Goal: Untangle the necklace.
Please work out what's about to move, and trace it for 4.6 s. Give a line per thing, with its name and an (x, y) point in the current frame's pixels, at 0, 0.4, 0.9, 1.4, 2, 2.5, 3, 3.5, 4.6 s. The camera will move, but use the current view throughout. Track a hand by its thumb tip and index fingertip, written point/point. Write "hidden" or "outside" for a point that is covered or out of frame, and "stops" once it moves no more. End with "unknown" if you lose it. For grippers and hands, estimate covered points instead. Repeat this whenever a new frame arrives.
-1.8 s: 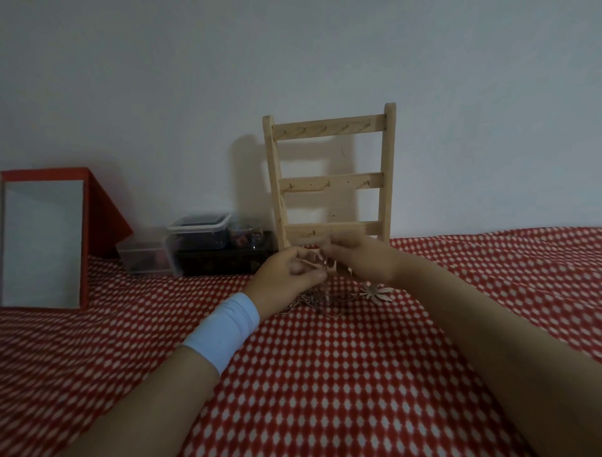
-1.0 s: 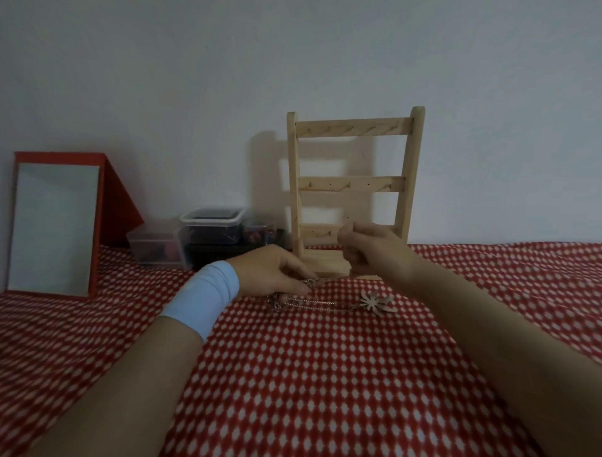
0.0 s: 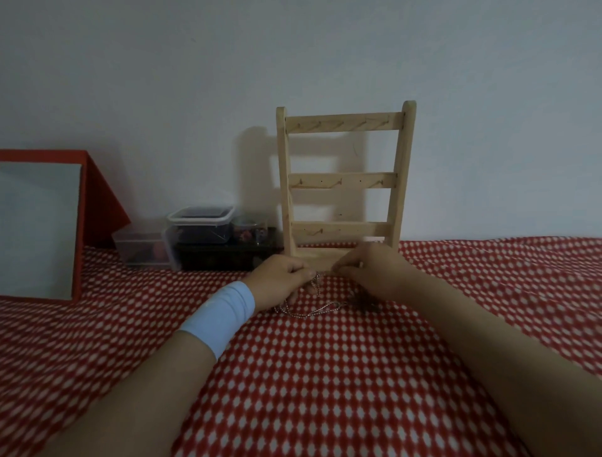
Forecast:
silver chain necklace with ring pendant: (299, 297) (300, 297) (290, 294) (290, 298) (293, 298) (289, 280) (282, 280) (298, 297) (323, 302)
left hand: (313, 268)/(317, 284) (316, 267)/(320, 284) (310, 255)/(319, 272) (318, 257)/(321, 274) (312, 256)/(314, 273) (292, 232)/(302, 253) (284, 232)/(291, 252) (319, 270)/(323, 263) (318, 286)/(324, 278)
right hand: (338, 268)/(330, 270) (324, 270)/(322, 277) (320, 257)/(314, 267) (322, 261)/(324, 280) (323, 260)/(330, 281) (324, 258)/(320, 271) (331, 265)/(324, 276) (336, 263)/(330, 274) (329, 287)/(332, 299)

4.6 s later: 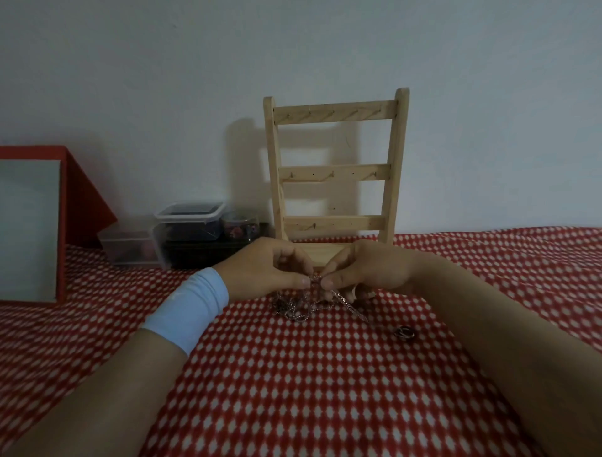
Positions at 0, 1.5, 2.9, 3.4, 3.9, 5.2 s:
silver chain necklace with leaf pendant: (320, 298) (327, 302) (317, 300) (325, 302) (320, 303) (293, 307)
silver chain necklace with ring pendant: (315, 300) (293, 296) (295, 287) (288, 281) (282, 268) (262, 298)
left hand: (310, 283)/(315, 274) (299, 253)/(299, 253) (279, 195)/(286, 192) (256, 192)/(271, 191) (232, 211)/(247, 199) (226, 293)/(234, 271)
right hand: (321, 284)/(325, 295) (308, 256)/(304, 266) (334, 296)/(304, 273) (310, 259)/(300, 263) (308, 231)/(292, 246) (256, 257)/(255, 273)

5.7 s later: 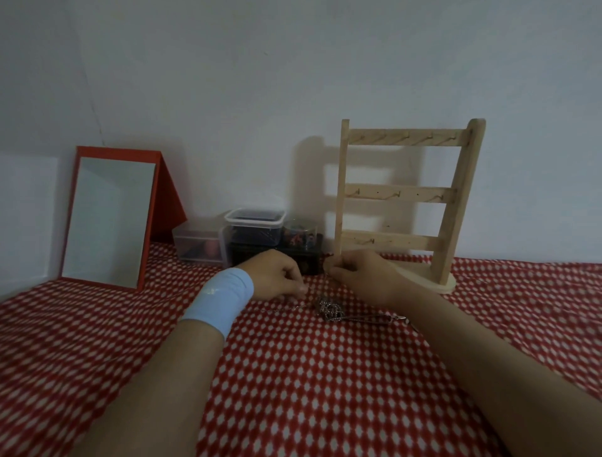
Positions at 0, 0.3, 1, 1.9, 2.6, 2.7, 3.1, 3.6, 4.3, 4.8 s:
silver chain necklace with leaf pendant: (357, 317) (358, 317) (369, 316) (363, 316) (367, 314) (370, 315) (373, 316) (380, 322) (378, 321) (389, 315)
silver chain necklace with ring pendant: (325, 304) (328, 297) (332, 283) (332, 276) (330, 267) (329, 262) (311, 260) (295, 304) (321, 292) (306, 272)
left hand: (308, 288)/(303, 291) (314, 256)/(318, 263) (311, 227)/(316, 237) (315, 226)/(319, 235) (321, 238)/(325, 244) (315, 234)/(319, 241) (279, 226)/(279, 241) (266, 291)/(262, 289) (313, 288)/(308, 299) (286, 259)/(284, 271)
right hand: (329, 267)/(322, 274) (328, 256)/(326, 271) (342, 282)/(326, 286) (331, 243)/(334, 267) (331, 259)/(333, 269) (333, 271)/(338, 271) (339, 287)/(337, 287) (335, 304)/(326, 298) (330, 279)/(330, 288) (333, 264)/(333, 277)

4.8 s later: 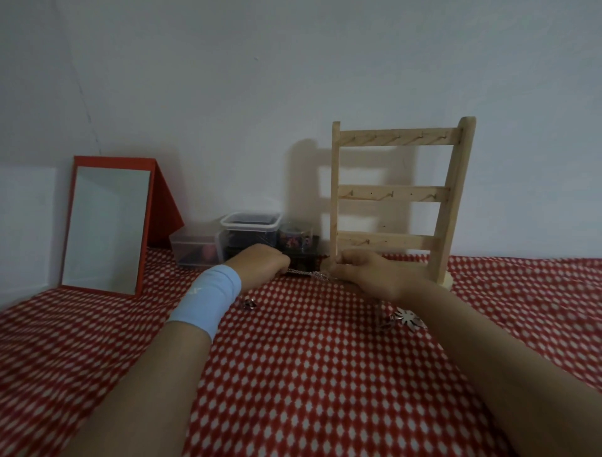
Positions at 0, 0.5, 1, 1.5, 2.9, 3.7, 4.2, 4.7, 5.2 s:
silver chain necklace with leaf pendant: (384, 316) (371, 313) (377, 314) (368, 316) (370, 314) (384, 313) (374, 319) (360, 314) (364, 316)
silver chain necklace with ring pendant: (301, 274) (302, 284) (311, 265) (314, 283) (315, 266) (300, 299) (322, 305) (327, 287) (331, 292)
left hand: (282, 262)/(279, 274) (301, 275)/(296, 289) (307, 249)/(307, 263) (316, 276)/(316, 287) (315, 253)/(316, 261) (302, 282)/(300, 289) (334, 290)/(330, 279) (322, 270)/(326, 262) (332, 268)/(332, 269)
right hand: (327, 266)/(328, 279) (331, 267)/(327, 280) (320, 267)/(324, 279) (327, 277)/(323, 283) (336, 261)/(339, 261) (336, 289)/(334, 296) (332, 281)/(332, 276) (339, 270)/(334, 276) (335, 263)/(330, 266)

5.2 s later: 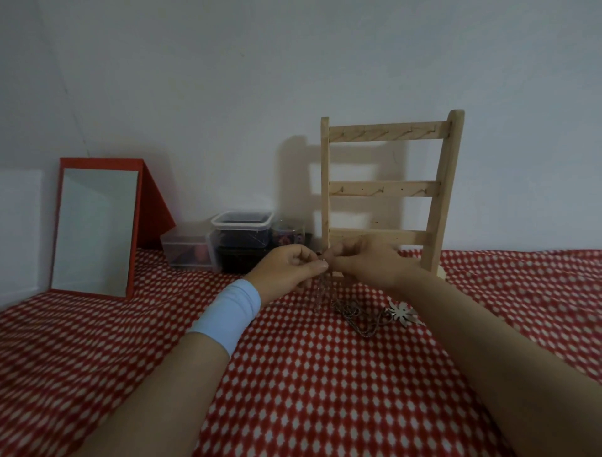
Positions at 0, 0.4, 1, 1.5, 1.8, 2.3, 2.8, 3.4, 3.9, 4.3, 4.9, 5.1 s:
silver chain necklace with leaf pendant: (356, 313) (348, 311) (394, 316) (346, 278) (392, 297) (337, 289) (340, 276) (335, 275) (339, 278) (342, 270) (336, 267) (335, 269)
silver chain necklace with ring pendant: (323, 290) (306, 282) (349, 307) (332, 292) (356, 294) (325, 296) (312, 294) (307, 295) (310, 296) (313, 294) (308, 296) (306, 296)
left hand: (324, 265)/(323, 267) (303, 249)/(314, 255) (348, 322)/(349, 308) (327, 271)/(337, 290) (331, 291)/(352, 295) (328, 286)/(335, 288) (334, 267)/(335, 275) (326, 276)/(335, 261) (330, 281)/(337, 266) (333, 279)/(345, 273) (336, 280)/(339, 257) (332, 271)/(338, 260)
right hand: (326, 260)/(322, 264) (323, 257)/(333, 276) (357, 325)/(363, 320) (358, 266)/(365, 279) (369, 287)/(365, 291) (340, 280)/(335, 287) (340, 261)/(339, 272) (340, 269)/(344, 284) (344, 265)/(336, 268) (351, 255)/(343, 261) (339, 264)/(340, 273) (338, 256)/(339, 267)

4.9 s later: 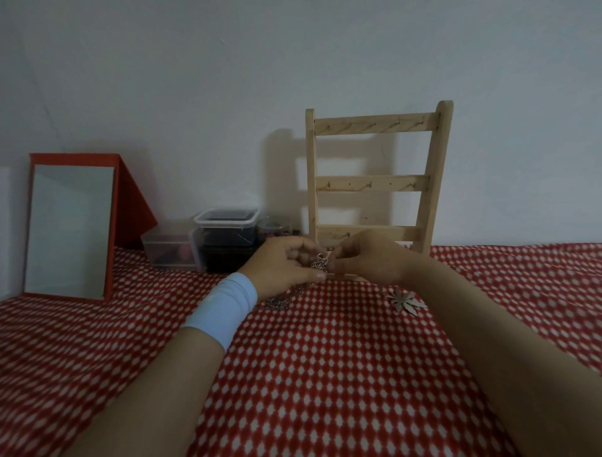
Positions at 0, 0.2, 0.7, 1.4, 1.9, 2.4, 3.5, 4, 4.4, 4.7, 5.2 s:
silver chain necklace with leaf pendant: (323, 265) (322, 267) (318, 281) (320, 271) (328, 286) (329, 309) (322, 280) (313, 272) (313, 261) (314, 257) (316, 282)
silver chain necklace with ring pendant: (280, 301) (280, 301) (282, 301) (277, 304) (262, 308) (252, 310) stops
left hand: (323, 278)/(325, 255) (319, 269)/(325, 257) (315, 264)/(318, 279) (303, 243)/(316, 261) (301, 283)/(276, 303) (322, 309)/(324, 306) (307, 263)/(315, 275) (302, 272)/(309, 276) (300, 261)/(309, 277) (293, 247)/(301, 262) (308, 257)/(313, 266)
right hand: (326, 261)/(328, 271) (325, 253)/(326, 265) (324, 254)/(328, 266) (331, 253)/(335, 267) (333, 270)/(338, 282) (330, 309)/(322, 301) (331, 277)/(340, 285) (318, 260)/(317, 272) (330, 235)/(338, 257) (332, 244)/(338, 264) (312, 275)/(297, 277)

